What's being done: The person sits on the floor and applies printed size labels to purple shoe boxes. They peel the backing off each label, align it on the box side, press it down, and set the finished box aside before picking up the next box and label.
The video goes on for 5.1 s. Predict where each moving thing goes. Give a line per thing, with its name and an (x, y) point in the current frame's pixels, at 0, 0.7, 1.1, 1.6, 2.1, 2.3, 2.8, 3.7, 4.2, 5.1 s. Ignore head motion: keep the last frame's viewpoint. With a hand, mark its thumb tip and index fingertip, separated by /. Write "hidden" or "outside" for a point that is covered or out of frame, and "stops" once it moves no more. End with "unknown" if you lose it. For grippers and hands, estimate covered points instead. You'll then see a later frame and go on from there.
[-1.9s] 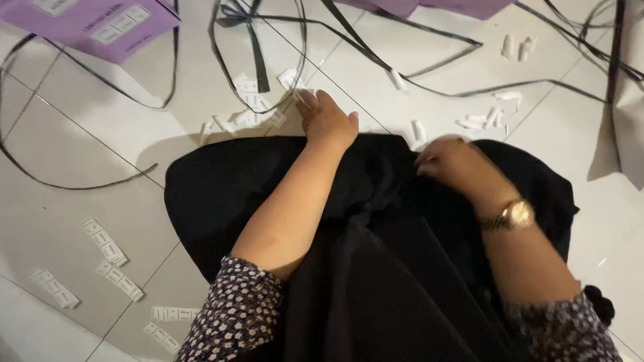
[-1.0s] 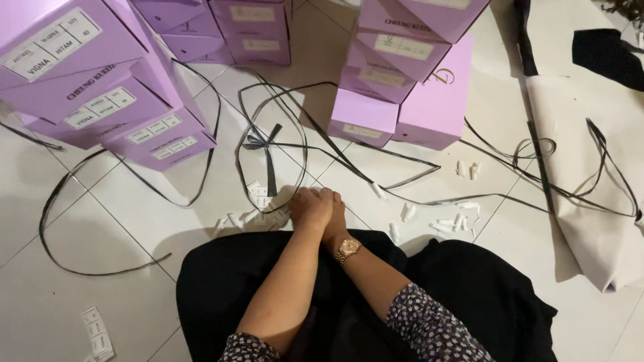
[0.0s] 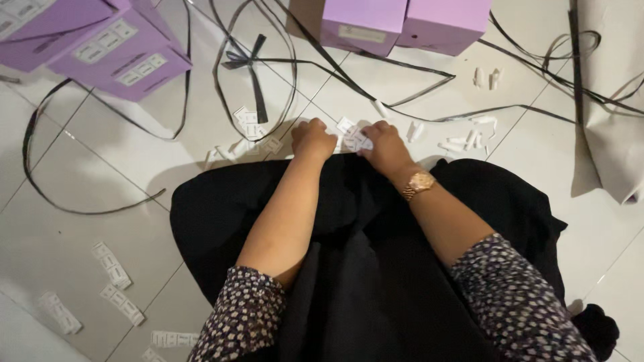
purple shoe box: (445, 23) (445, 23) (445, 23) (445, 23) (445, 23) (445, 23) (462, 14) (499, 25) (619, 154) (445, 133)
white printed size label: (352, 134) (358, 121) (354, 124) (360, 113) (352, 108) (349, 109) (352, 128) (456, 107) (400, 232) (317, 230)
left hand: (335, 135)/(323, 125) (329, 124)/(327, 108) (346, 122)/(341, 110) (337, 111)/(343, 102) (335, 102)/(332, 102) (328, 104)/(329, 107) (335, 112)/(337, 114) (438, 77)/(442, 79) (406, 176)/(407, 187) (307, 176)/(315, 187)
right hand: (352, 149)/(355, 123) (363, 116)/(360, 113) (360, 114)/(357, 114) (373, 108)/(371, 108) (389, 89)/(405, 69) (428, 43)/(462, 5) (472, 51)/(496, 15) (510, 78)/(582, 35) (583, 215)/outside (518, 126)/(472, 99)

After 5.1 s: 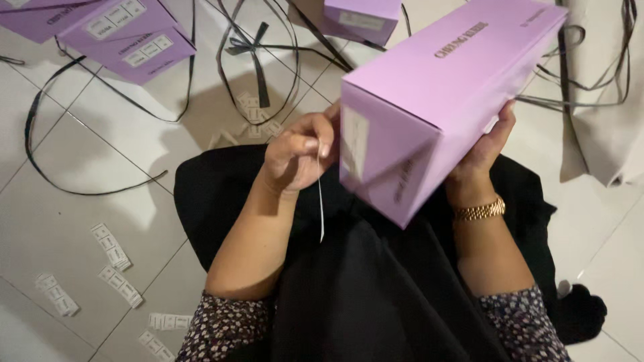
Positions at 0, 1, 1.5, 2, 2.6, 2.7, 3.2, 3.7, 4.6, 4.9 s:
purple shoe box: (443, 106) (533, 173) (503, 96) (437, 75) (448, 58) stops
white printed size label: (321, 196) (512, 142) (382, 130) (317, 72) (455, 58) (453, 64) (458, 100) (451, 104) (432, 90) (547, 56)
white label backing paper: hidden hidden hidden hidden hidden hidden hidden hidden (411, 106) (412, 167)
left hand: (312, 143)/(319, 155) (538, 77)/(553, 89) (365, 110)/(370, 116) (292, 70)/(295, 68) (397, 61)/(407, 35) (404, 71)/(411, 42) (399, 111)/(401, 112) (398, 124)/(399, 125) (396, 122)/(393, 116) (384, 162)/(379, 157)
right hand: (510, 105)/(467, 82) (608, 177)/(603, 127) (605, 114)/(603, 76) (441, 129)/(502, 57) (471, 72)/outside (456, 65)/(498, 7) (453, 93)/(483, 41) (442, 96)/(470, 37) (470, 75)/(464, 77) (602, 54)/(576, 69)

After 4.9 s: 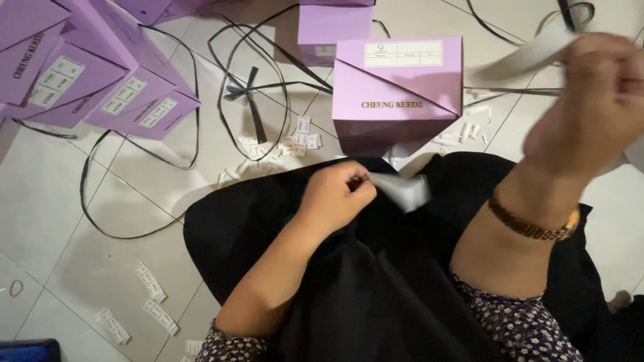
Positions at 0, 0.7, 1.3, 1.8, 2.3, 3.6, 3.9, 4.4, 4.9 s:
purple shoe box: (397, 93) (397, 93) (397, 93) (397, 93) (397, 93) (390, 130) (396, 143) stops
white printed size label: (523, 57) (394, 91) (391, 85) (409, 63) (424, 40) (403, 109) (405, 126) (405, 124) (405, 120)
left hand: (372, 187)/(368, 182) (387, 115)/(394, 97) (348, 104)/(353, 98) (367, 59)/(368, 49) (378, 31)/(378, 37) (365, 103)/(356, 110) (367, 117)/(360, 122) (365, 113)/(358, 116) (365, 108)/(358, 113)
right hand: (586, 46)/(560, 66) (413, 107)/(409, 99) (446, 68)/(459, 48) (475, 45)/(468, 55) (484, 21)/(490, 29) (451, 86)/(455, 93) (455, 113)/(461, 119) (448, 109)/(456, 120) (448, 103)/(456, 111)

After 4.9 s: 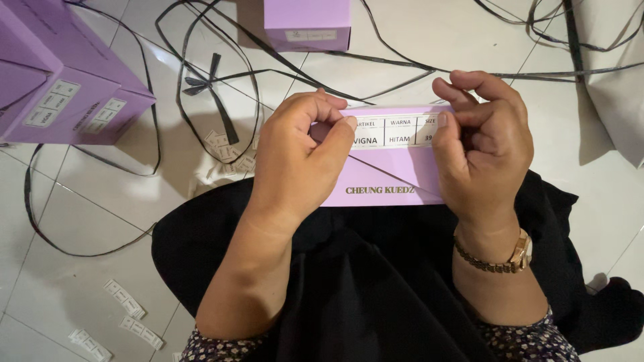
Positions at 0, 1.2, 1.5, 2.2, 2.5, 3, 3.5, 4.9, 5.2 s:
purple shoe box: (387, 161) (386, 159) (386, 158) (386, 162) (383, 162) (386, 166) (388, 162) (96, 293) (40, 244)
white printed size label: (396, 132) (395, 128) (395, 129) (394, 132) (394, 134) (393, 140) (393, 135) (26, 352) (75, 273)
left hand: (350, 119)/(342, 123) (348, 120)/(339, 122) (350, 119)/(340, 122) (370, 138)/(341, 127) (366, 140)/(325, 94) (363, 133)/(342, 119) (357, 132)/(343, 111) (161, 344)/outside (103, 293)/(23, 335)
right hand: (446, 110)/(455, 120) (440, 110)/(449, 126) (444, 111)/(452, 122) (440, 112)/(452, 128) (441, 112)/(451, 127) (438, 128)/(487, 86) (428, 115)/(439, 98) (413, 124)/(413, 93) (372, 126)/(380, 108)

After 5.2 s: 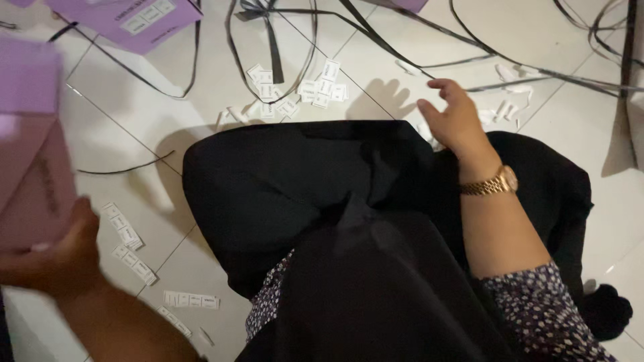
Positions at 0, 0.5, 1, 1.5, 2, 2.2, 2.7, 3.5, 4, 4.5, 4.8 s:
purple shoe box: (32, 146) (65, 107) (61, 105) (73, 111) stops
white printed size label: (94, 177) (116, 137) (129, 133) stops
white printed size label: (327, 80) (327, 80) (336, 75) (432, 83) (454, 64) (457, 60) (469, 52) (463, 58) (423, 77) (416, 81) (413, 82)
left hand: (95, 219)/(0, 243) (149, 156)/(73, 150) (170, 138)/(98, 132) (415, 86)/(404, 52) (394, 70)/(389, 68) (398, 72)/(393, 73) (392, 86)/(398, 90) (396, 100)/(402, 103) (394, 92)/(398, 94) (394, 94)/(397, 98) (390, 98)/(393, 100)
right hand: (421, 102)/(433, 85) (366, 100)/(370, 84) (331, 81)/(341, 60) (412, 85)/(425, 52) (467, 69)/(490, 41) (435, 82)/(461, 46) (442, 77)/(482, 35) (435, 81)/(477, 35) (412, 93)/(415, 81) (410, 98)/(412, 89) (407, 99)/(410, 90)

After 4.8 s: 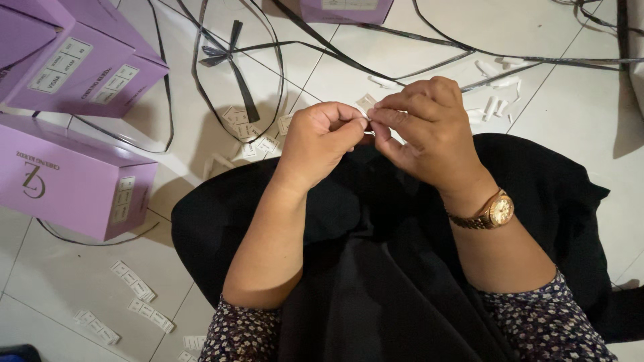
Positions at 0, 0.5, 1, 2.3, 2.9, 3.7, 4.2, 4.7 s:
white printed size label: (368, 121) (368, 119) (370, 121) (498, 36) (383, 90) (327, 50) (306, 41) (290, 37)
left hand: (361, 122)/(366, 123) (363, 119)/(366, 121) (366, 121)/(370, 123) (370, 149)/(367, 139) (372, 92)/(371, 95) (310, 68)/(304, 67) (292, 62)/(285, 59) (282, 63)/(280, 60)
right hand: (377, 122)/(376, 115) (375, 123)/(375, 114) (379, 120)/(380, 115) (536, 37)/(527, 49) (388, 99)/(393, 96) outside unknown

